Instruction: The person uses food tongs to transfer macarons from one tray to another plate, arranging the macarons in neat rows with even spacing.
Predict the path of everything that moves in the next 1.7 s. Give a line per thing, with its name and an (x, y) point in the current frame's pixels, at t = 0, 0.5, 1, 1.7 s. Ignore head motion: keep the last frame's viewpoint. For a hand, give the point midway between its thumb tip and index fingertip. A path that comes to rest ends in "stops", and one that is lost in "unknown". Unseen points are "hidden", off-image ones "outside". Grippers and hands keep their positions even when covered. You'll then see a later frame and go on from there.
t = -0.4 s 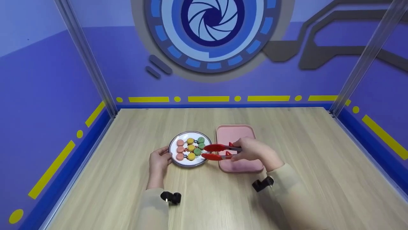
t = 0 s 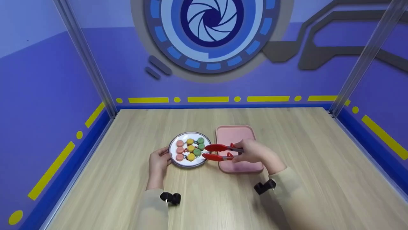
red food tongs: (226, 153) (239, 147) (267, 138) (293, 145)
right hand: (236, 161) (246, 156) (272, 149) (294, 152)

